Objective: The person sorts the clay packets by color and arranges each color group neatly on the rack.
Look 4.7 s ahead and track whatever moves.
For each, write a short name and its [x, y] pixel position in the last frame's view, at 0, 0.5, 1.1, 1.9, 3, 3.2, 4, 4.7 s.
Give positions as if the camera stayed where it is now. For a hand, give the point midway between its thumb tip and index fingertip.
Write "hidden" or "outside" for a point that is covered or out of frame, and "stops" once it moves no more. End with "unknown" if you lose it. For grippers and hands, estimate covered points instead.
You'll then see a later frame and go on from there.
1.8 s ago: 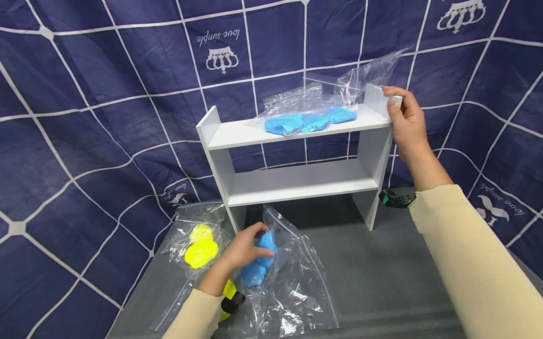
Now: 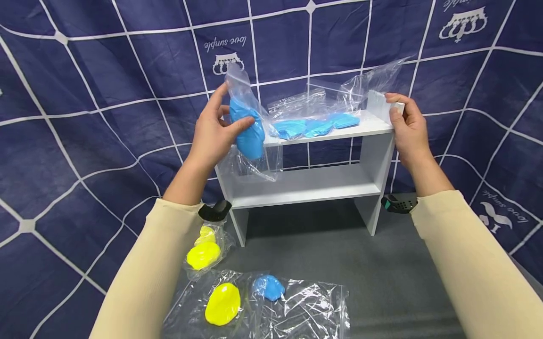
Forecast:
large blue clay packet: [248, 130] [251, 118] [257, 124] [253, 127] stops
small blue clay packet: [269, 287] [269, 287] [269, 287] [269, 287] [269, 287] [269, 287] [265, 282] [263, 267]
left hand: [237, 95] [234, 91] [248, 114] [244, 106] [284, 237] [286, 259] [266, 288] [264, 272]

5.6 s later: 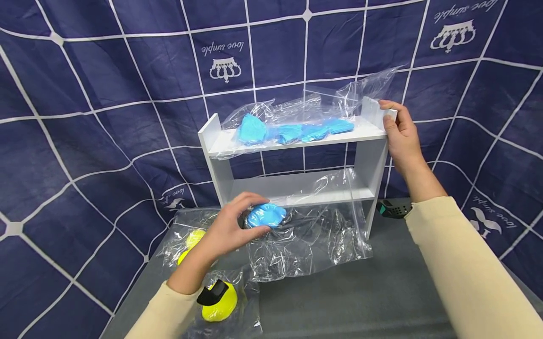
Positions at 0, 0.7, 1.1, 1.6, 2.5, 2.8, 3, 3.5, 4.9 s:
small blue clay packet: [266, 216] [259, 132] [270, 100] [275, 112] [273, 122] stops
left hand: [265, 218] [256, 133] [267, 97] [269, 105] [259, 99] [252, 101] [244, 115] [239, 183] [212, 303]

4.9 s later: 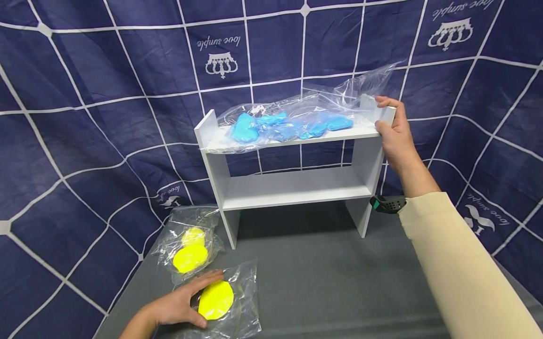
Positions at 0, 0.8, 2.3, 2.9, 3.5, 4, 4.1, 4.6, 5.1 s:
yellow clay packet: [216, 299] [214, 297] [248, 203] [255, 183] [258, 189] stops
left hand: [209, 302] [212, 302] [242, 206] [249, 184] [252, 191] [250, 182] [249, 181] [234, 190] [191, 218]

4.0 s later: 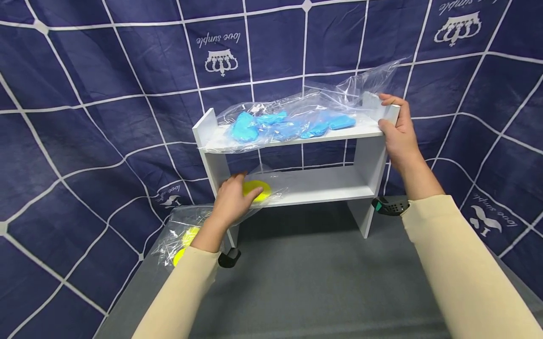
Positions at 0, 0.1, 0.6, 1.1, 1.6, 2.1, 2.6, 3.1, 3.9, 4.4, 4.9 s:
yellow clay packet: [180, 257] [180, 257] [180, 257] [180, 257] [193, 258] [193, 256] [193, 257] [195, 260] [205, 264] [232, 267] [262, 268]
yellow clay packet: [191, 235] [191, 235] [191, 235] [191, 235] [191, 235] [191, 235] [191, 235] [191, 235] [206, 245] [215, 256] [234, 276]
left hand: [250, 182] [249, 181] [233, 191] [190, 219] [190, 247] [189, 258] [189, 261] [190, 264] [202, 268] [230, 271] [262, 272]

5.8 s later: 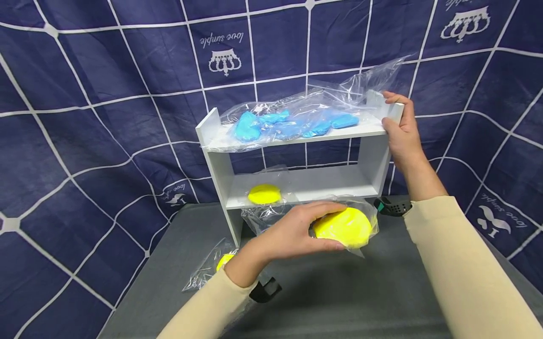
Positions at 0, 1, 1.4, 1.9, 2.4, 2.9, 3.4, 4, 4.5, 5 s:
yellow clay packet: [343, 228] [298, 180] [285, 180] stops
yellow clay packet: [226, 262] [226, 262] [226, 262] [226, 262] [226, 262] [226, 262] [226, 262] [225, 276] stops
left hand: [344, 231] [296, 179] [283, 179] [280, 177] [265, 176] [232, 200] [219, 234] [227, 270] [227, 277] [228, 278]

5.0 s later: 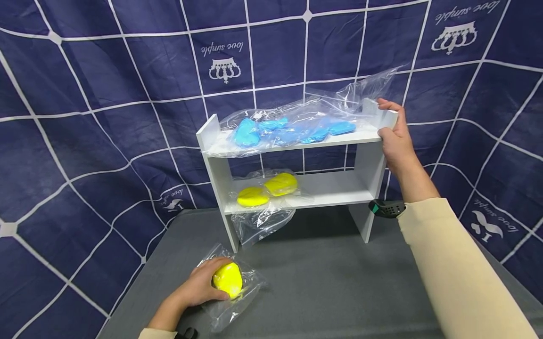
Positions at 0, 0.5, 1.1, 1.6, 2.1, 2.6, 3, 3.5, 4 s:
yellow clay packet: [228, 281] [228, 282] [234, 284] [249, 282] [283, 286] [306, 251] [322, 210] [329, 177] [332, 175]
left hand: [226, 283] [226, 284] [232, 286] [251, 283] [285, 287] [310, 250] [326, 209] [331, 175] [331, 170]

